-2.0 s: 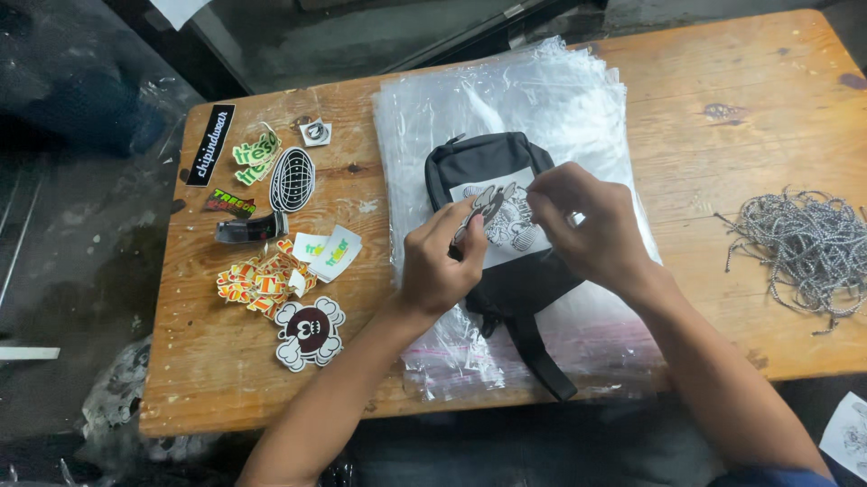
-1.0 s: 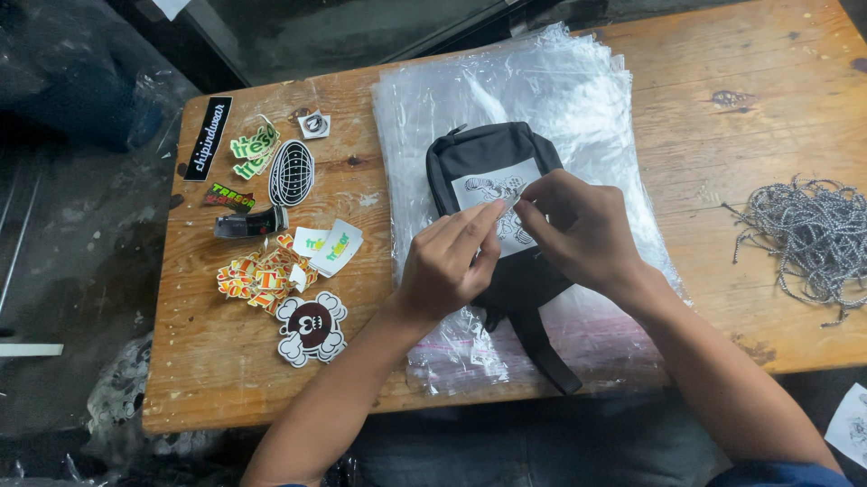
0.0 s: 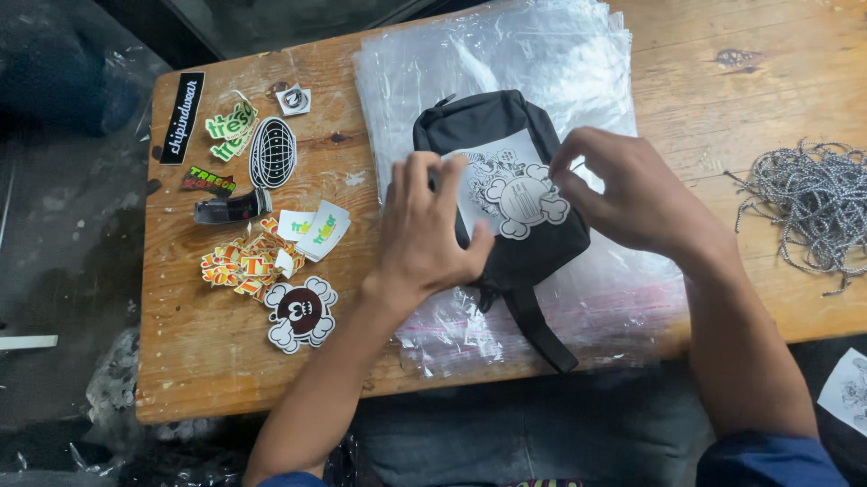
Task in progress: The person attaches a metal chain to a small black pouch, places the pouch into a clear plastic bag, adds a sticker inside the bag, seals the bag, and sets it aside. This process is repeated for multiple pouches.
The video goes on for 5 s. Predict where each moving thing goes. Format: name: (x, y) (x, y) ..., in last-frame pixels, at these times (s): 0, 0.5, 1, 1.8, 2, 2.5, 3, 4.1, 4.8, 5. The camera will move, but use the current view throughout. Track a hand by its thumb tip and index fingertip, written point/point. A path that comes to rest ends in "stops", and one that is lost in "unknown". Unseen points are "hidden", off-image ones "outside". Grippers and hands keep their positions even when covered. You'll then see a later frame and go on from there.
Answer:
black pouch with white printed patch: (499, 187) (499, 187) (508, 171) stops
skull and crossbones hang tag: (524, 200) (527, 188) (518, 219) (493, 207) stops
thin gray chain cord: (569, 170) (561, 147) (526, 223) (527, 236) (532, 248) (525, 207) (517, 174) (502, 208) stops
left hand: (483, 224)/(462, 172) (456, 207)/(453, 158) (505, 258)/(517, 235) (509, 243)/(510, 249) (482, 223)/(480, 241) (484, 191)/(492, 194) (491, 195)/(491, 191) (502, 207)/(507, 205) (491, 210)/(506, 192) (493, 209)/(505, 201)
right hand: (560, 179)/(555, 177) (565, 149)/(564, 147) (536, 233)/(531, 199) (524, 251)/(526, 238) (524, 233)/(527, 227) (533, 201)/(516, 187) (535, 170)/(533, 166) (507, 209)/(494, 202) (502, 210)/(503, 206) (503, 214)/(496, 213)

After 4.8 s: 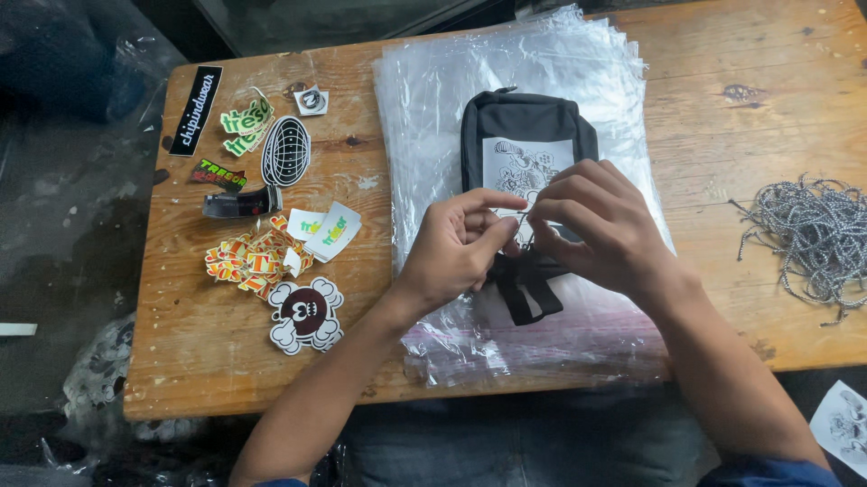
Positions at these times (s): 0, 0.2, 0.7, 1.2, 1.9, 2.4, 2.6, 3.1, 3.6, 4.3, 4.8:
thin gray chain cord: (524, 216) (524, 220) (523, 241) (531, 229) (518, 216) (524, 224) (523, 231) (518, 233) (521, 240) (526, 228) (521, 226)
left hand: (513, 221)/(528, 205) (514, 221)/(526, 214) (515, 229)/(518, 239) (526, 220)/(529, 215) (513, 214)/(518, 209) (518, 223)/(523, 215) (516, 223)/(521, 217) (519, 223)/(521, 223) (518, 225)/(519, 231) (517, 213)/(519, 217) (509, 218)/(511, 217)
right hand: (522, 222)/(526, 218) (524, 226)/(519, 224) (527, 242)/(536, 241) (533, 212)/(532, 227) (522, 216)/(523, 201) (527, 223)/(529, 217) (524, 230)/(531, 221) (521, 228)/(522, 228) (526, 231)/(529, 224) (536, 211)/(531, 200) (537, 214)/(532, 206)

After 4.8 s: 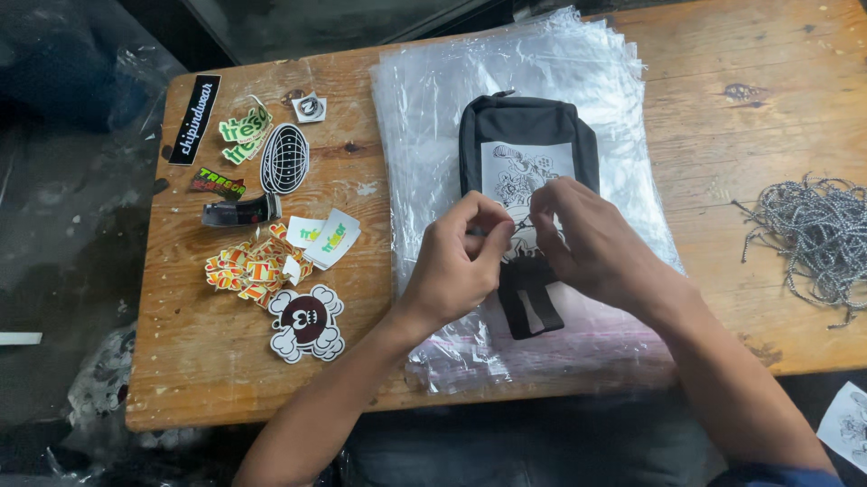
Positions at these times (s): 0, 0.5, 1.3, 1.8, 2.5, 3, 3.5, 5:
black pouch with white printed patch: (528, 185) (528, 185) (526, 196) (526, 198) (678, 360) (710, 377) (713, 417) (588, 182)
skull and crossbones hang tag: (523, 233) (524, 234) (510, 220) (526, 223) (682, 379) (727, 406) (740, 454) (582, 217)
thin gray chain cord: (522, 233) (521, 260) (523, 267) (533, 290) (702, 450) (761, 469) outside (577, 258)
clear plastic bag: (526, 204) (526, 204) (526, 204) (526, 204) (513, 214) (511, 209) (537, 218) (545, 248)
left hand: (508, 226)/(510, 225) (500, 235)/(500, 239) (486, 206)/(444, 189) (505, 210)/(492, 224) (506, 330)/(499, 305) (515, 310)/(506, 310) (588, 307)/(572, 311) (468, 391)/(460, 332)
right hand: (537, 221)/(531, 213) (547, 234)/(550, 204) (574, 200)/(614, 214) (598, 234)/(626, 193) (736, 415)/(725, 368) (788, 432)/(789, 408) outside/(808, 434) (603, 247)/(628, 218)

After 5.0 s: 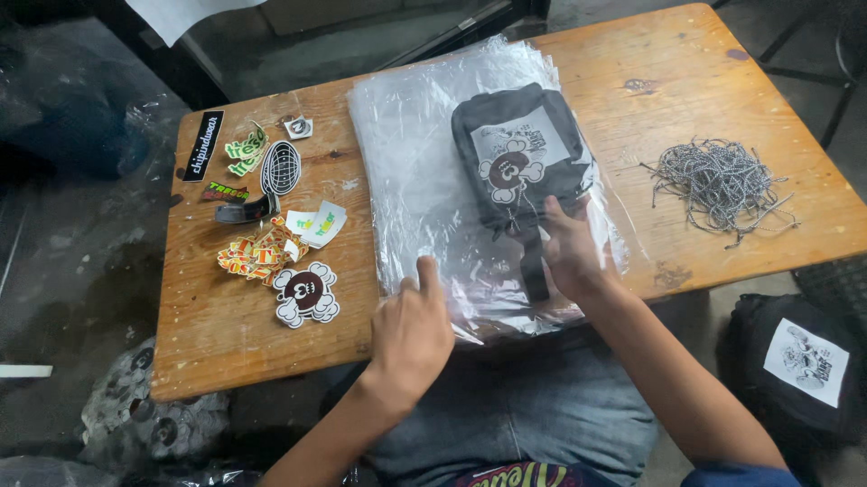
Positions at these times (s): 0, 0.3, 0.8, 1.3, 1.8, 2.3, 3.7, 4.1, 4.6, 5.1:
black pouch with white printed patch: (522, 156) (512, 160) (501, 173) stops
skull and crossbones hang tag: (511, 170) (503, 167) (490, 189) stops
thin gray chain cord: (519, 212) (512, 206) (498, 218) stops
clear plastic bag: (485, 196) (481, 197) (484, 191) (480, 194) (475, 171) (468, 168) (427, 204) (464, 200) (480, 186) (480, 181)
white sticker with green lettering: (325, 223) (325, 223) (325, 223) (325, 223) (325, 223) (325, 223) (331, 183) (562, 218) (514, 232) (508, 150)
left hand: (435, 306)/(425, 263) (423, 299)/(413, 272) (402, 305)/(391, 276) (375, 332)/(410, 279) (413, 296)/(437, 271) (406, 257)/(425, 261) (382, 302)/(374, 288) (474, 328)/(472, 272) (483, 234)/(489, 230) (473, 254)/(487, 253)
right hand: (533, 196)/(553, 177) (539, 205)/(541, 199) (502, 270)/(528, 233) (631, 292)/(624, 239) (588, 285)/(558, 239) (584, 228)/(558, 239) (359, 162)/(351, 153) (589, 233)/(590, 209) (520, 285)/(513, 243) (454, 193)/(505, 150)

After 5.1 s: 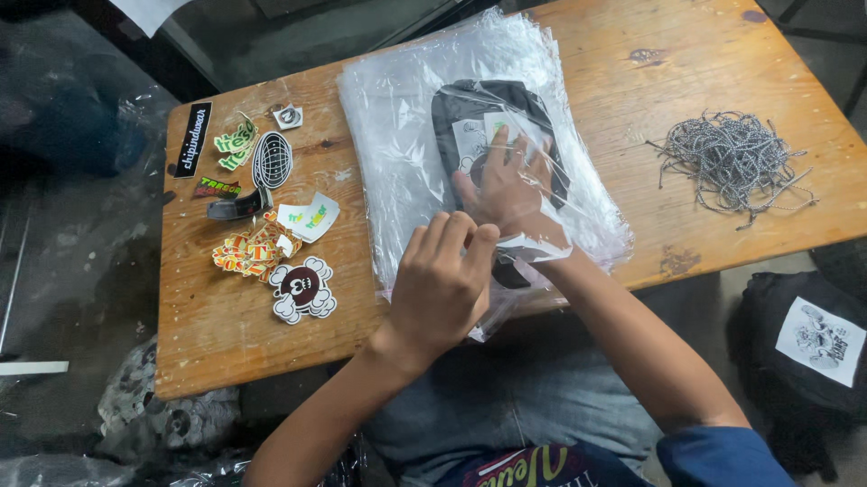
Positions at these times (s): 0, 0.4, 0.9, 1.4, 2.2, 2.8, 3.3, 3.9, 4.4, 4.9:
black pouch with white printed patch: (499, 152) (499, 152) (499, 152) (499, 152) (512, 166) (510, 133) (336, 389) outside outside outside
clear plastic bag: (474, 169) (475, 173) (475, 173) (471, 148) (481, 149) (505, 132) (298, 400) outside outside outside
left hand: (469, 246)/(484, 245) (420, 301)/(446, 264) (401, 345)/(438, 287) (411, 270)/(437, 267) (467, 260)/(495, 206) (478, 187)/(463, 124) (259, 452)/(217, 426) outside outside outside
right hand: (452, 178)/(504, 131) (519, 315)/(552, 254) (634, 305)/(628, 264) (621, 222)/(600, 225) (585, 180)/(592, 197) (520, 169)/(521, 152) (411, 324)/(390, 301) outside outside outside

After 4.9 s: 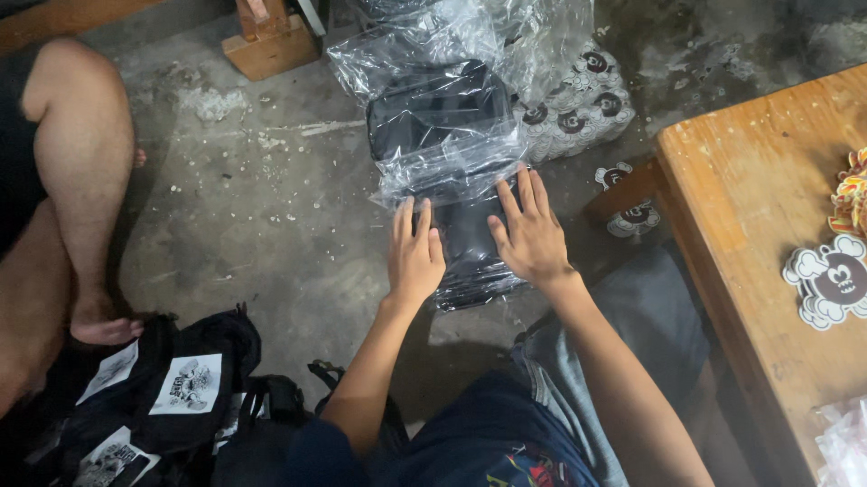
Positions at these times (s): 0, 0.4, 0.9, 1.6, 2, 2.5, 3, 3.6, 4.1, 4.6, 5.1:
black pouch with white printed patch: (463, 230) (481, 237) stops
left hand: (432, 230)/(427, 200) (440, 239)/(435, 209) outside outside outside outside outside outside outside outside outside
right hand: (492, 218)/(500, 182) (527, 256)/(540, 205) outside outside outside outside outside outside outside outside outside

